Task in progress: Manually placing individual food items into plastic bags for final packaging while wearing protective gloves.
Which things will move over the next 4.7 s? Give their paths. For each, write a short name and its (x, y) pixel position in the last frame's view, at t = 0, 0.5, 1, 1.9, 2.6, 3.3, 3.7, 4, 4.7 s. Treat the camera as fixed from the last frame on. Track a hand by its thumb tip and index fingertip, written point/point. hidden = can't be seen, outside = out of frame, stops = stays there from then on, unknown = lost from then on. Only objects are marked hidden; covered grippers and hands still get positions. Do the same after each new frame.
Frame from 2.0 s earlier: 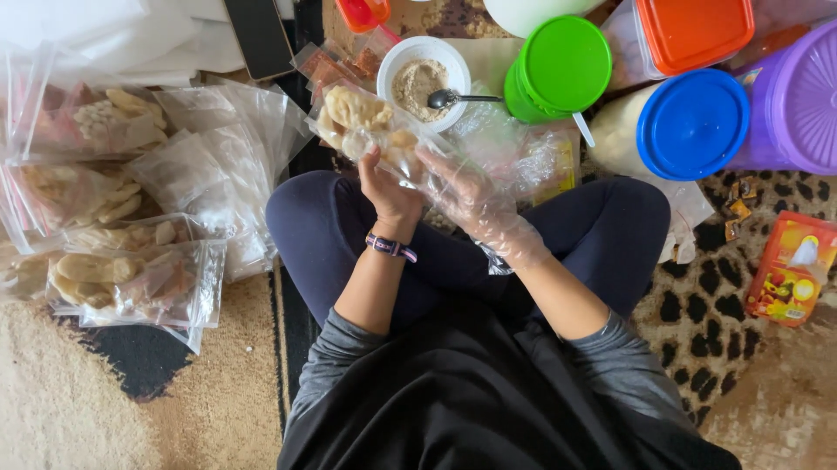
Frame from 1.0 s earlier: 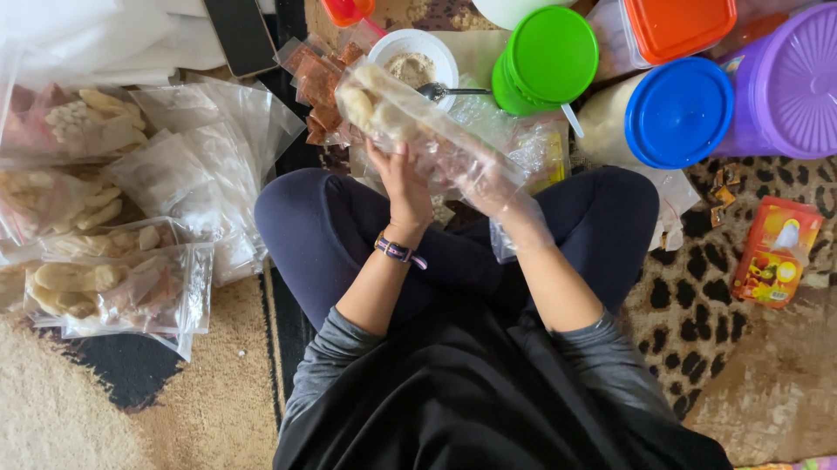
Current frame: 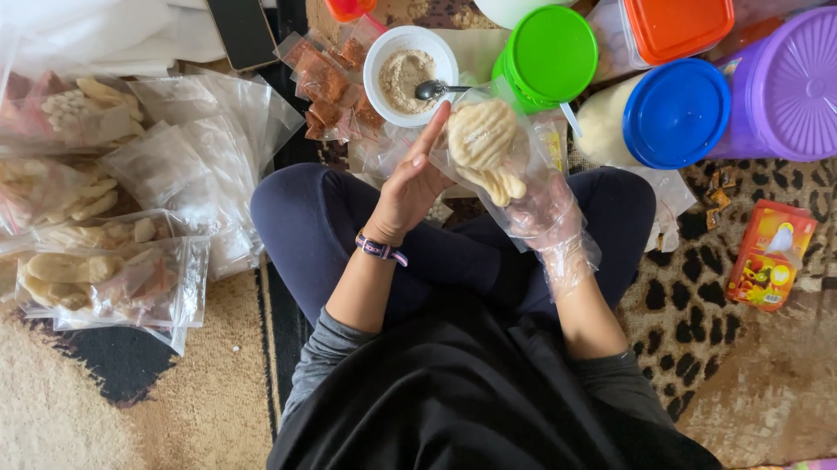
clear zip bag of pale crackers: (494, 157) (502, 165) (527, 174) (470, 150) (443, 145) (291, 122) (294, 123) (303, 126) (328, 122)
small packet of white puffs: (439, 211) (439, 211) (439, 211) (439, 211) (439, 211) (439, 211) (439, 211) (427, 203) (363, 169)
left hand: (425, 158)/(445, 104) (449, 161)/(458, 113) (490, 192)/(501, 129) (483, 173)/(438, 150) (459, 161)/(443, 150) (255, 120)/(286, 102) (260, 115)/(288, 98) (267, 113)/(296, 97) (295, 118)/(321, 103)
right hand: (560, 162)/(518, 164) (566, 194)/(535, 193) (573, 176)/(546, 175) (497, 191)/(501, 145) (456, 210)/(467, 163) (441, 205)/(454, 191) (421, 224)/(427, 175) (418, 218)/(431, 198) (386, 173)/(384, 167)

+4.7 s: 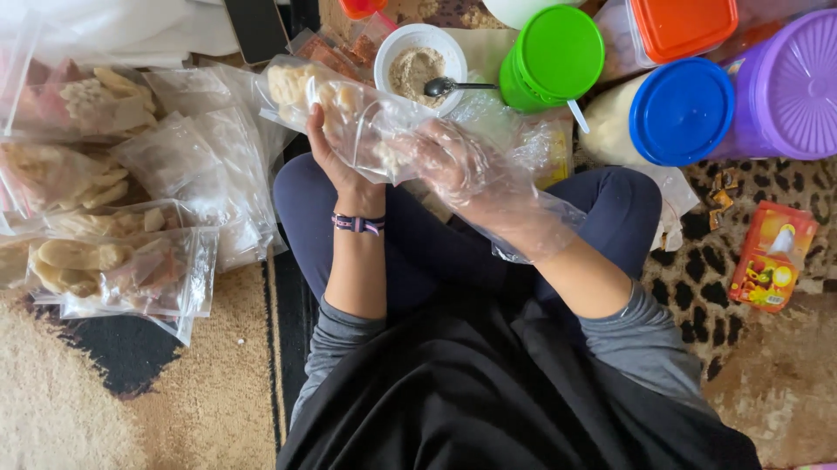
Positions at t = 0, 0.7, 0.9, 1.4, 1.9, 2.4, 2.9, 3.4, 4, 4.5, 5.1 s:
clear zip bag of pale crackers: (343, 115) (357, 112) (364, 110) (359, 112) (305, 113) (308, 105) (333, 109) (337, 109) (343, 109) (348, 112) (352, 116)
small packet of white puffs: (391, 158) (382, 128) (381, 121) (348, 104) (295, 95) (302, 92) (320, 96) (324, 98) (330, 99) (333, 100) (343, 102)
small sachet of beige powder: hidden (440, 205) (440, 205) (440, 205) (440, 205) (431, 198) (454, 183) (454, 191) (447, 191) (441, 199) (400, 155)
left hand: (312, 109)/(336, 95) (348, 106)/(373, 93) (355, 111)/(381, 97) (350, 113)/(368, 101) (290, 117)/(312, 100) (293, 113)/(316, 101) (319, 106)/(338, 93) (323, 106)/(342, 95) (328, 110)/(347, 98) (332, 110)/(349, 99) (339, 118)/(359, 104)
right hand: (409, 164)/(408, 158) (433, 147)/(395, 125) (426, 152)/(390, 131) (442, 177)/(423, 172) (454, 208)/(458, 186) (433, 213)/(438, 202) (470, 185)/(471, 170) (455, 189)/(463, 157) (479, 195)/(477, 192) (452, 190)/(444, 181) (416, 173)/(418, 172)

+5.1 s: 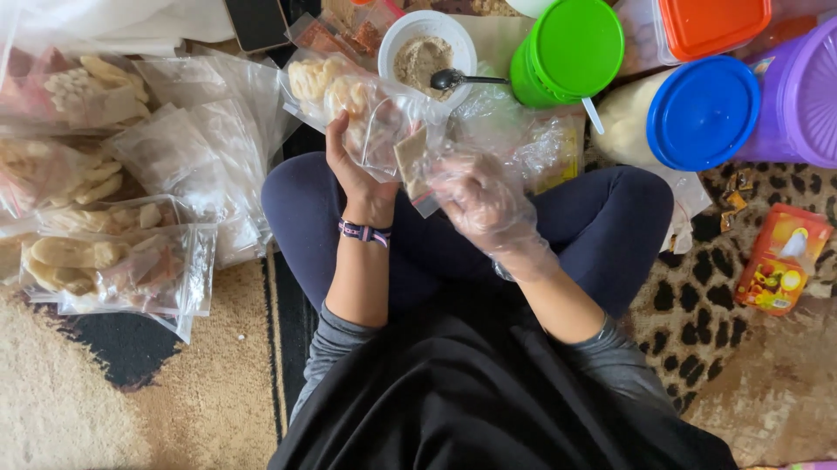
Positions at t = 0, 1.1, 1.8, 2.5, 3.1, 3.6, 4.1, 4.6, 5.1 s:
clear zip bag of pale crackers: (356, 110) (378, 112) (410, 119) (413, 115) (288, 99) (260, 111) (261, 105) (276, 108) (336, 106)
small sachet of beige powder: (413, 163) (410, 142) (434, 139) (436, 138) (326, 133) (281, 123) (269, 109) (295, 116) hidden
small sachet of red chili powder: hidden hidden hidden hidden hidden hidden hidden (409, 64) (403, 121)
left hand: (343, 113)/(363, 96) (382, 116)/(391, 112) (408, 125)/(408, 126) (403, 115)/(405, 124) (272, 109)/(302, 84) (242, 128)/(258, 96) (245, 123)/(264, 92) (261, 125)/(276, 98) (320, 110)/(350, 100)
right hand: (426, 177)/(429, 176) (445, 164)/(427, 152) (450, 169)/(429, 145) (449, 178)/(446, 153) (477, 140)/(477, 115) (375, 127)/(356, 112) (339, 119)/(334, 97) (448, 87)/(451, 82) (405, 163)/(410, 158)

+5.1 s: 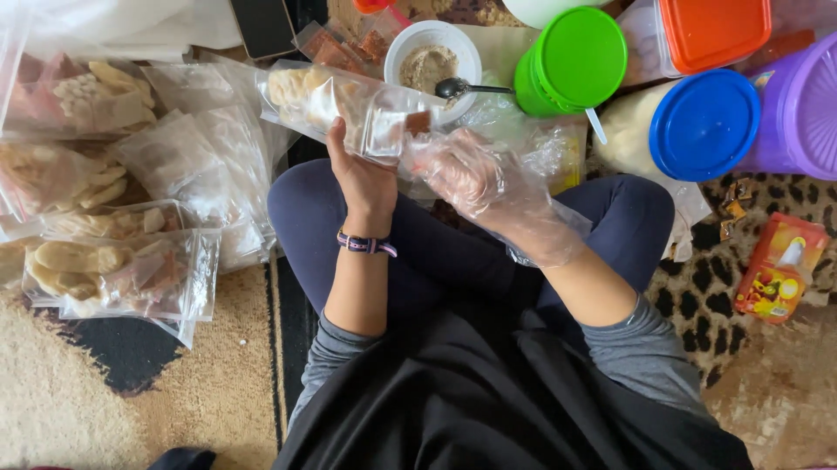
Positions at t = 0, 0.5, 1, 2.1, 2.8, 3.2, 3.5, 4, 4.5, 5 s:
clear zip bag of pale crackers: (347, 108) (365, 99) (386, 115) (503, 255) (499, 235) (502, 234) (496, 230) (502, 224) (520, 216) (507, 211)
small sachet of red chili powder: (416, 124) (397, 105) (393, 100) (502, 233) (505, 225) (521, 233) (513, 221) (509, 219) (524, 215) (507, 190)
left hand: (331, 112)/(360, 102) (377, 117)/(386, 109) (374, 115)/(395, 111) (492, 262)/(494, 227) (513, 251)/(523, 213) (518, 239)/(524, 216) (508, 209)/(514, 200) (511, 201)/(514, 193) (527, 182)/(523, 184) (501, 154)/(499, 162)
right hand: (417, 165)/(422, 161) (422, 151)/(427, 141) (462, 172)/(470, 153) (570, 229)/(573, 224) (557, 235)/(541, 199) (553, 239)/(565, 228) (538, 213)/(543, 182) (549, 194)/(571, 171) (560, 186)/(580, 172) (546, 165)/(546, 171)

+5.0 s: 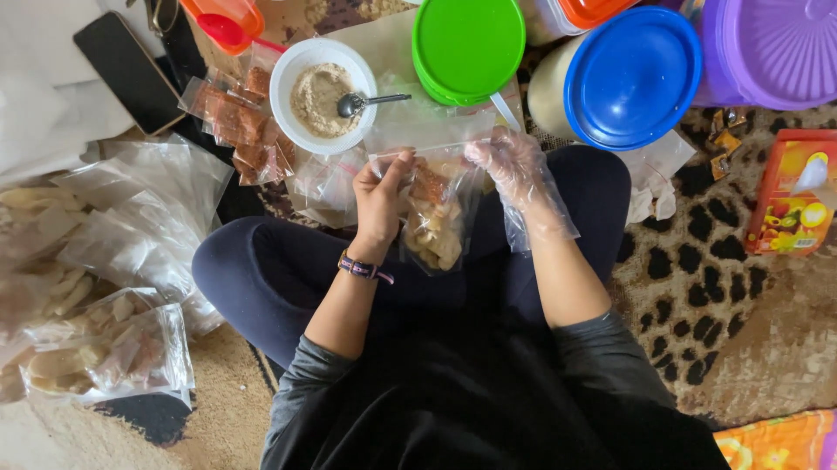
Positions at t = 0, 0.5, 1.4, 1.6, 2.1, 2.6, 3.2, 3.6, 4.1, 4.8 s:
small sachet of red chili powder: (429, 184) (427, 184) (427, 191) (427, 191) (428, 198) (426, 197) (426, 201) (427, 197) (429, 200) (434, 193)
left hand: (407, 151)/(409, 159) (406, 152)/(406, 160) (408, 160)/(408, 169) (408, 162)/(409, 170) (412, 165)/(413, 172) (412, 169)/(413, 177) (412, 169)/(412, 179) (411, 162)/(412, 172) (414, 164)/(415, 174) (424, 164)/(419, 170)
right hand: (466, 146)/(473, 148) (459, 148)/(464, 152) (453, 161)/(454, 156) (457, 160)/(458, 154) (467, 170)/(460, 167) (446, 173)/(443, 165) (445, 179)/(446, 170) (453, 173)/(452, 172) (446, 181)/(451, 178) (455, 169)/(450, 162)

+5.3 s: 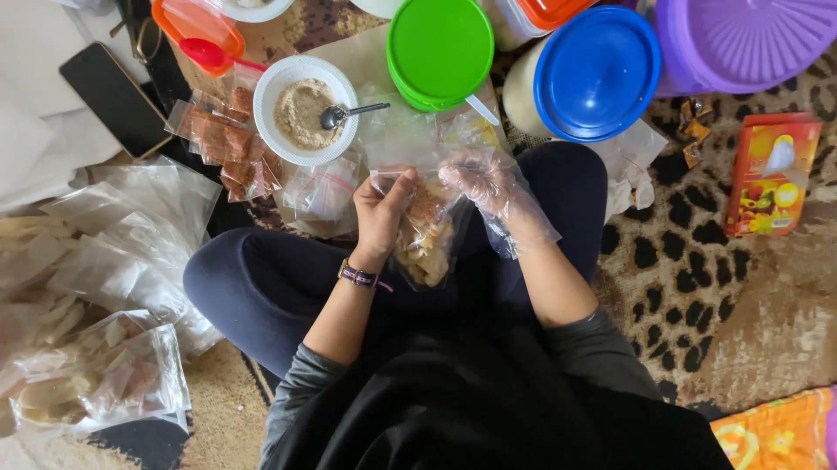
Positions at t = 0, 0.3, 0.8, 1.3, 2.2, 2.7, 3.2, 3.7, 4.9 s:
clear zip bag of pale crackers: (424, 223) (422, 230) (422, 242) (427, 250) (412, 213) (407, 210) (408, 214) (404, 220) (422, 205)
small sachet of red chili powder: (422, 206) (426, 223) (426, 239) (431, 251) (409, 214) (406, 218) (409, 222) (406, 228) (420, 204)
left hand: (414, 171)/(411, 180) (418, 190)/(414, 195) (417, 210)/(412, 211) (427, 221)/(422, 220) (353, 188)/(379, 189) (376, 189)/(385, 194) (367, 191)/(386, 191) (400, 196)/(397, 198) (443, 221)/(365, 152)
right hand: (438, 178)/(443, 177) (427, 198)/(432, 184) (424, 217)/(432, 208) (430, 231)/(434, 217) (430, 177)/(432, 184) (428, 180)/(428, 184) (441, 185)/(430, 185) (407, 209)/(422, 211) (476, 152)/(442, 163)

